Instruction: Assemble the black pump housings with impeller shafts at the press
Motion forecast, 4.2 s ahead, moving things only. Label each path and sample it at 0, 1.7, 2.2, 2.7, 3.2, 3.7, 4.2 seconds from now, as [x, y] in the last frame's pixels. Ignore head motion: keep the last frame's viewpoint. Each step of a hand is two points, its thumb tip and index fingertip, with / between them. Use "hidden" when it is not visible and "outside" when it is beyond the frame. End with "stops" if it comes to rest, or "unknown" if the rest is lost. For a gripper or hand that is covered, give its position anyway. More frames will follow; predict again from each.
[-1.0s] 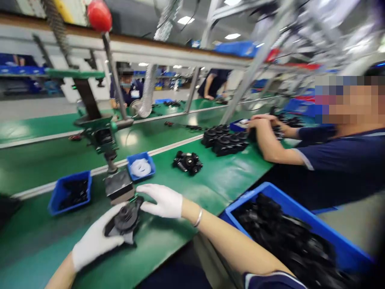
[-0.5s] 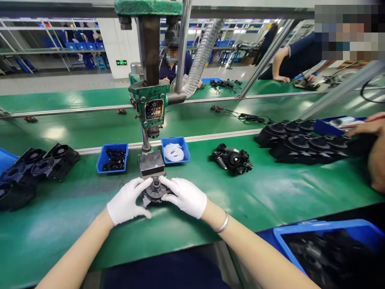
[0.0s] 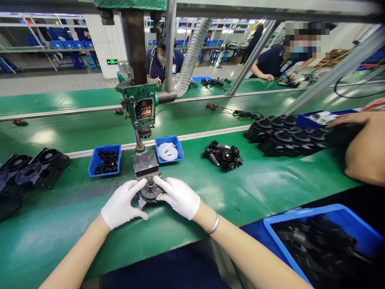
black pump housing with impeller: [150, 191] [259, 144] [264, 125] hidden hidden hidden hidden
impeller shaft with black disc: hidden hidden hidden [237, 152] [216, 145] [212, 162] [170, 190]
right hand: [157, 196]/[154, 179] [251, 150]/[269, 143] [257, 126]/[270, 123] [235, 149]/[236, 144] [211, 155]/[208, 151] [209, 159]/[209, 149] [177, 200]/[176, 177]

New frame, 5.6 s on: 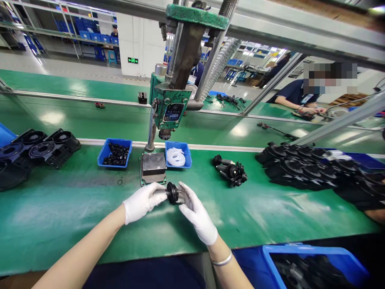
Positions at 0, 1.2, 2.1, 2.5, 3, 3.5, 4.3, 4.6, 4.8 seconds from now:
impeller shaft with black disc: [171, 193] [146, 200] [150, 186] [153, 183] [156, 181] [155, 183] [161, 178] stops
small black rubber bushing: hidden hidden hidden [114, 152] [136, 180] [139, 180] [148, 172] hidden hidden
left hand: [169, 193]/[169, 193] [145, 202]/[140, 204] [110, 156]/[111, 151] [117, 157]/[118, 153] [139, 185]/[139, 179] [141, 177]/[140, 176] [151, 182]/[144, 162] [148, 175]/[141, 161] [147, 174]/[141, 163]
right hand: [180, 204]/[179, 184] [153, 207]/[147, 201] [161, 191]/[160, 184] [162, 188]/[162, 180] [161, 185]/[165, 178] [165, 191]/[168, 183] [167, 184]/[170, 176] stops

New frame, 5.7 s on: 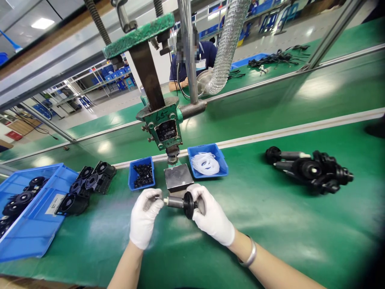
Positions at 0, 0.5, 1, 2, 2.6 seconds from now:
left hand: [160, 199]/[157, 193] [153, 195]/[152, 188] [152, 192]/[157, 197] [162, 197]/[160, 193] [150, 189]/[159, 193]

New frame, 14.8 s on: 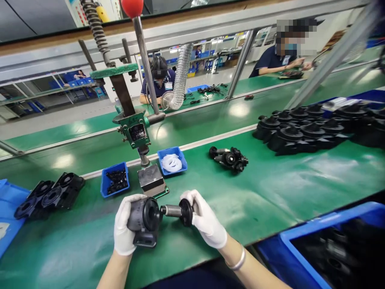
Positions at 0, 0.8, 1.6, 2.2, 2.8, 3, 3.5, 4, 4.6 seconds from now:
impeller shaft with black disc: [179, 212] [181, 220] [172, 206] [170, 206] [172, 204] [172, 203] [177, 198] [179, 200] [168, 207]
black pump housing: [145, 220] [163, 222] [170, 213] [169, 212] [172, 211] [172, 210] [176, 207] [177, 208] [168, 213]
left hand: [127, 203]/[138, 199] [158, 217]/[160, 209] [182, 238]/[161, 190] [176, 224]/[154, 188] [179, 224]/[158, 188] [183, 226]/[159, 191] [155, 210]/[163, 192] [149, 200]/[155, 188] [176, 241]/[158, 187]
right hand: [186, 212]/[192, 205] [184, 230]/[181, 217] [171, 217]/[167, 197] [173, 221]/[168, 193] [198, 204]/[191, 196] [172, 233]/[165, 211] [177, 221]/[169, 208] [179, 223]/[169, 211] [176, 210]/[178, 185]

